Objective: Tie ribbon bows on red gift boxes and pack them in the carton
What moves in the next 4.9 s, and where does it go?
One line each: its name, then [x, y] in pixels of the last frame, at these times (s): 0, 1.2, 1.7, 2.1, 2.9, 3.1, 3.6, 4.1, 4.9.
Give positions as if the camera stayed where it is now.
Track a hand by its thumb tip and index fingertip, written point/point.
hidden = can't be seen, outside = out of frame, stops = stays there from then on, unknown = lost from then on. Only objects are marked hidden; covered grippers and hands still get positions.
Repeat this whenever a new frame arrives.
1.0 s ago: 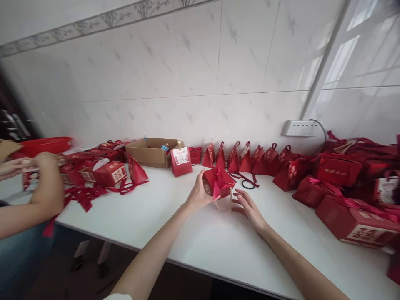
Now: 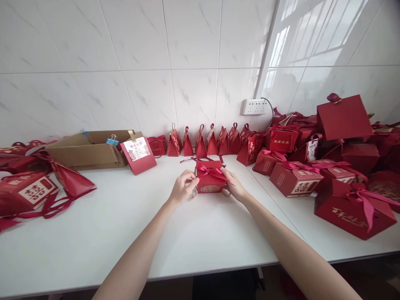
red gift box with gold emblem, ribbon and rope handles: [209, 177] [211, 171] [208, 176] [207, 175] [207, 176] [206, 176] [208, 180] [205, 182] [202, 186]
left hand: [198, 178]/[194, 185] [204, 186]/[201, 190] [199, 175]/[196, 179] [196, 172]/[193, 177] [196, 172]/[193, 177] [198, 172]/[194, 173] [185, 167]/[184, 171] [150, 163]/[149, 167] [191, 174]/[190, 176]

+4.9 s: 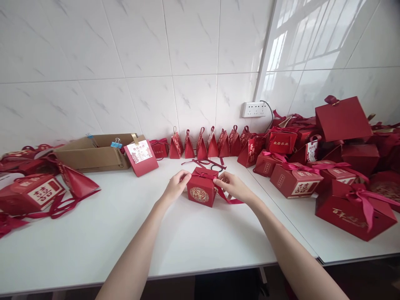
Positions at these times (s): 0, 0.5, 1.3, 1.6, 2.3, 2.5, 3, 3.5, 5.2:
red gift box with gold emblem, ribbon and rope handles: [202, 187] [202, 191] [203, 194] [213, 201] [208, 218] [214, 223] [217, 214] [215, 217] [211, 205]
left hand: [192, 176]/[191, 178] [190, 178]/[184, 185] [178, 187]/[169, 194] [178, 164]/[169, 176] [192, 145]/[203, 139] [191, 144]/[199, 136] [212, 200]/[214, 195] [211, 207]/[199, 208] [196, 193]/[191, 198]
right hand: [212, 179]/[218, 183] [217, 174]/[224, 187] [231, 167]/[241, 175] [225, 152]/[224, 151] [216, 134]/[225, 155] [217, 137]/[217, 159] [217, 191]/[215, 194] [224, 195]/[224, 200] [223, 187]/[228, 196]

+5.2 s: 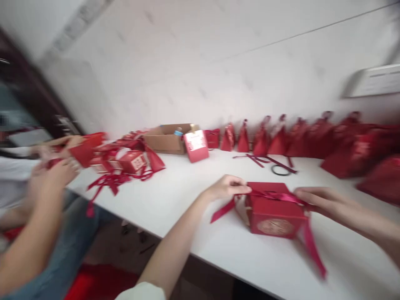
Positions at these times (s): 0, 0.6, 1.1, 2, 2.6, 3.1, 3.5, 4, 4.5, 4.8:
left hand: [255, 192]/[247, 196] [250, 189]/[236, 195] [257, 181]/[246, 185] [260, 184]/[263, 184] [273, 178]/[268, 186] [262, 175]/[261, 178] [264, 186]/[261, 189] [272, 182]/[269, 191] [276, 179]/[278, 190] [271, 180]/[274, 189]
right hand: [297, 195]/[302, 209] [301, 200]/[314, 211] [290, 185]/[288, 196] [267, 184]/[265, 179] [269, 186]/[267, 182] [273, 182]/[286, 179] [272, 182]/[284, 185] [280, 185]/[282, 187] [287, 182]/[284, 184] [279, 191]/[281, 191]

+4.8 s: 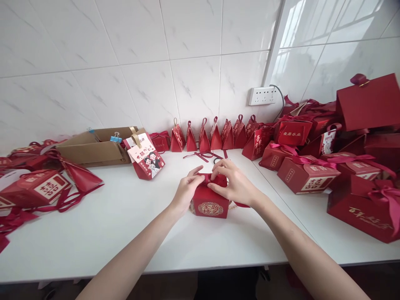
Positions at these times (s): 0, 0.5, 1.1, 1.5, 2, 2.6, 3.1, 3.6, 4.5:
left hand: [205, 176]/[209, 182] [200, 179]/[202, 180] [191, 187]/[193, 189] [197, 183]/[196, 189] [202, 185]/[202, 180] [212, 180]/[205, 187] [214, 183]/[206, 190] [211, 182]/[204, 188] [199, 185]/[190, 193]
right hand: [212, 183]/[213, 183] [216, 177]/[213, 181] [233, 181]/[226, 186] [233, 184]/[224, 187] [232, 175]/[232, 179] [216, 162]/[221, 169] [220, 156]/[226, 166] [219, 178]/[234, 185] [218, 179]/[228, 188]

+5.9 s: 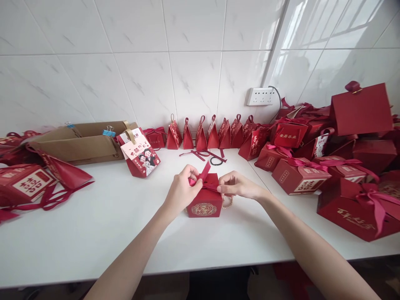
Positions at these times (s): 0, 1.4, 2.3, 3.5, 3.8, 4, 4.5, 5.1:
red gift box with gold emblem, ribbon and rope handles: [204, 197] [206, 197] [210, 199] [225, 200] [214, 198] [206, 189] [203, 187] [202, 193]
left hand: [201, 179]/[200, 178] [195, 179]/[186, 187] [196, 185]/[189, 190] [185, 167]/[179, 175] [147, 152]/[142, 162] [141, 153]/[139, 163] [195, 175]/[193, 175] [192, 174]/[184, 182]
right hand: [216, 191]/[225, 196] [220, 185]/[227, 193] [224, 184]/[234, 189] [255, 166]/[265, 176] [282, 151]/[286, 166] [296, 147]/[292, 163] [215, 180]/[224, 178] [217, 173]/[225, 185]

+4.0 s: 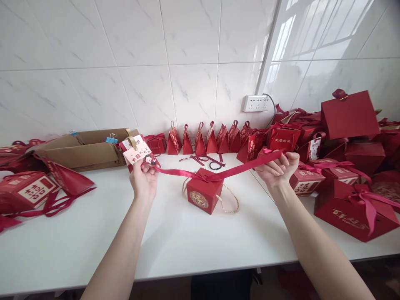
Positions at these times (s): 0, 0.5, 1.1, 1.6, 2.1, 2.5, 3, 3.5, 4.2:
red gift box with gold emblem, ribbon and rope handles: [205, 192] [202, 191] [201, 196] [201, 196] [202, 197] [206, 196] [206, 197] [212, 197] [214, 202]
left hand: [143, 159]/[141, 168] [194, 179]/[193, 179] [192, 178]/[184, 186] [192, 179]/[184, 189] [193, 181]/[185, 191] [193, 184]/[186, 194] [194, 185]/[184, 195] [200, 186]/[190, 198] [200, 183]/[196, 188]
right hand: [287, 150]/[285, 166] [214, 184]/[222, 181] [215, 177]/[223, 188] [213, 187]/[221, 190] [214, 184]/[221, 191] [220, 184]/[228, 186] [224, 187]/[231, 188] [212, 180]/[209, 184] [211, 178]/[213, 172]

